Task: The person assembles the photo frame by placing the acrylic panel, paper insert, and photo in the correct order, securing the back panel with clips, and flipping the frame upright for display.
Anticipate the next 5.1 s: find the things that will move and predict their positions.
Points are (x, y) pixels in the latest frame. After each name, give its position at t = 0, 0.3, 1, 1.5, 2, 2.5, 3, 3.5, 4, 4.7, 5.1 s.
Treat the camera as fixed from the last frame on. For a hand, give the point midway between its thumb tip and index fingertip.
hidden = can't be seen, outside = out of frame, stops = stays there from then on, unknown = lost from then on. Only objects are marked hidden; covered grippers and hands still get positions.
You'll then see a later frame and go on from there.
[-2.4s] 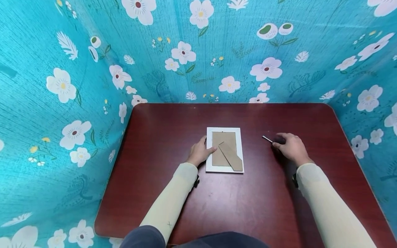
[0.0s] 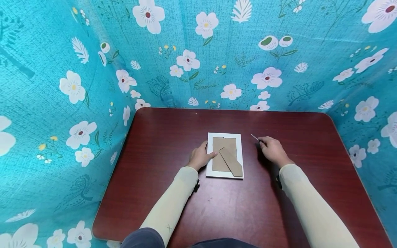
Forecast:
yellow-handled screwdriver: (259, 141) (257, 141) (246, 142) (241, 142) (236, 140) (233, 139) (230, 139) stops
right hand: (263, 140) (261, 140) (251, 141) (245, 141) (241, 140) (238, 138) (235, 138) stops

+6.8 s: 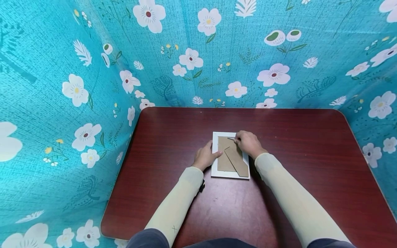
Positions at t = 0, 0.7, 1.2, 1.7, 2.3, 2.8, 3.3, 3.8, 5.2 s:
yellow-handled screwdriver: (235, 139) (236, 140) (236, 139) (236, 138) (239, 139) (244, 141) (247, 145) (249, 148) (251, 154)
right hand: (239, 141) (239, 141) (240, 140) (240, 139) (243, 140) (248, 141) (251, 144) (252, 147) (253, 154)

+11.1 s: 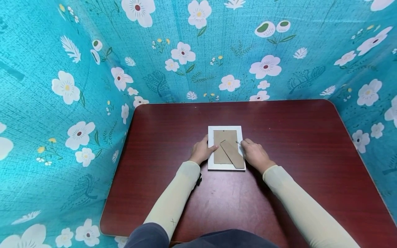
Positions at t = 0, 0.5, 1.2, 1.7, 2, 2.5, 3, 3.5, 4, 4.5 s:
yellow-handled screwdriver: (241, 145) (241, 145) (242, 145) (242, 144) (242, 144) (242, 143) (241, 145) (239, 149) (237, 151) (236, 153)
right hand: (247, 148) (247, 148) (247, 147) (246, 147) (246, 146) (247, 146) (246, 145) (244, 149) (243, 151) (241, 154)

